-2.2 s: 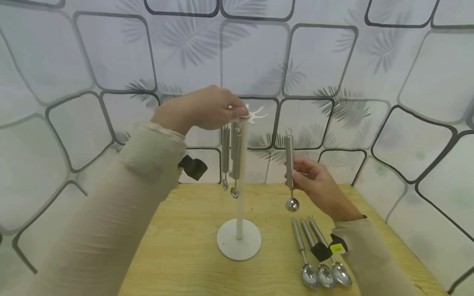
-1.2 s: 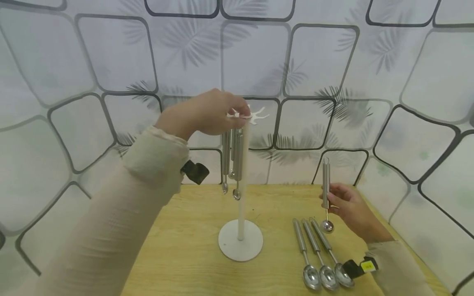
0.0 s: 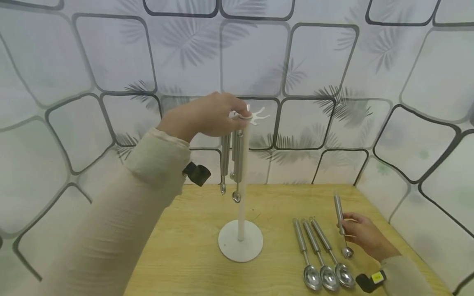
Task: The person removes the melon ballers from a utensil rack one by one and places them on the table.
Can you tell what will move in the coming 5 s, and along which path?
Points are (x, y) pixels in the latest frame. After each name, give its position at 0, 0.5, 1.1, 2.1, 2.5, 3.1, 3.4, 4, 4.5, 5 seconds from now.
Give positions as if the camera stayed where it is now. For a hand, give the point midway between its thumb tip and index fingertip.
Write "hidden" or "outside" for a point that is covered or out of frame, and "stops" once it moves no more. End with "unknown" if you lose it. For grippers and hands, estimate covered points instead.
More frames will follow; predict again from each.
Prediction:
steel melon baller, round scoop: (341, 225) (341, 240) (338, 245) (334, 244) (334, 244) (329, 241) stops
steel melon baller, small scoop: (238, 164) (238, 164) (238, 164) (238, 164) (238, 164) (238, 164) (238, 164) (238, 164) (238, 164) (250, 163)
right hand: (338, 219) (339, 236) (335, 241) (333, 241) (333, 241) (336, 225) (322, 207) (292, 182) (265, 163) (251, 170)

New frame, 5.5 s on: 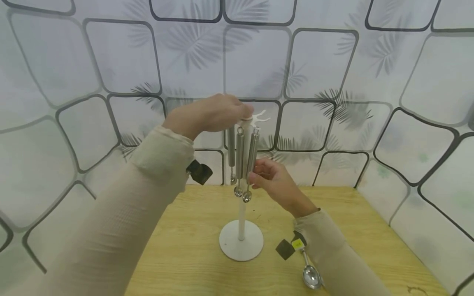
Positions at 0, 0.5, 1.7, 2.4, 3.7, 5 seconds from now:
steel melon baller, small scoop: (252, 164) (258, 167) (290, 173) (315, 190) (349, 241) (338, 249)
left hand: (250, 113) (247, 121) stops
right hand: (249, 173) (256, 174) (290, 180) (315, 195) (350, 240) (339, 247)

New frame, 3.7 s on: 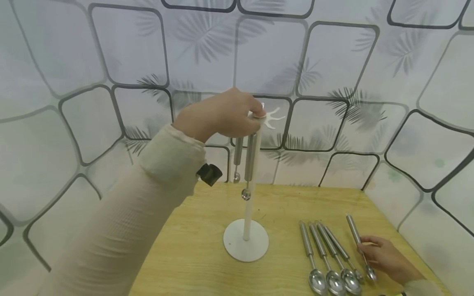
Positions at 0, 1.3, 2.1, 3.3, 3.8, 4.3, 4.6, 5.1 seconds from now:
steel melon baller, small scoop: (359, 247) (347, 254) (346, 254) (348, 248) stops
steel melon baller, oval scoop: (250, 164) (250, 164) (250, 164) (250, 164) (250, 164) (250, 164) (250, 164) (277, 165)
left hand: (261, 120) (261, 119) (261, 120) (265, 127) (263, 127) (264, 121) (269, 107) (270, 110)
right hand: (358, 243) (345, 250) (345, 249) (326, 199) (302, 182) (283, 167) (271, 161) (261, 172)

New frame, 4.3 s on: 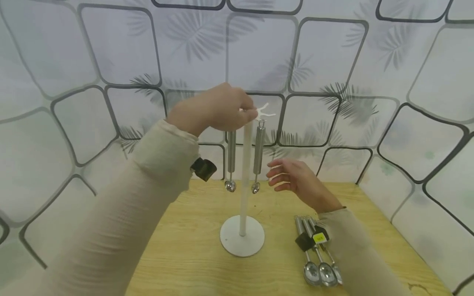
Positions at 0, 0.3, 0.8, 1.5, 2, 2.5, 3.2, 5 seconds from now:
steel melon baller, oval scoop: (258, 156) (258, 156) (259, 159) (273, 157) (291, 160) (306, 169) (329, 186) hidden
left hand: (253, 118) (258, 104) (260, 107) (258, 109) (252, 116) (252, 117) (246, 117) (247, 117)
right hand: (274, 163) (262, 158) (252, 168) (265, 165) (284, 167) (299, 175) (323, 191) unknown

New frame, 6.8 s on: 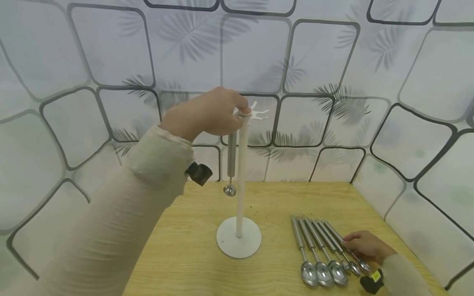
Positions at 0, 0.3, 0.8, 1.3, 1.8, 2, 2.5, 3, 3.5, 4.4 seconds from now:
steel melon baller, round scoop: (231, 160) (231, 160) (231, 160) (231, 160) (231, 160) (231, 160) (231, 160) (258, 162) (270, 162) (319, 190)
left hand: (242, 118) (242, 119) (243, 117) (244, 117) (247, 118) (247, 123) (246, 116) (254, 99) (254, 101) (241, 117)
right hand: (341, 243) (343, 240) (338, 215) (307, 187) (277, 170) (269, 165) (253, 163) (248, 171) (258, 168) (316, 195)

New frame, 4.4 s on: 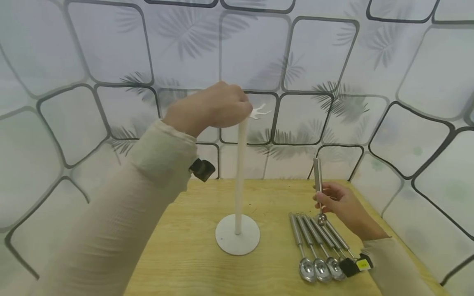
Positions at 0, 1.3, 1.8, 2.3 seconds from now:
steel melon baller, round scoop: (318, 187) (353, 240) (352, 243) hidden
right hand: (314, 192) (349, 237) (348, 239) unknown

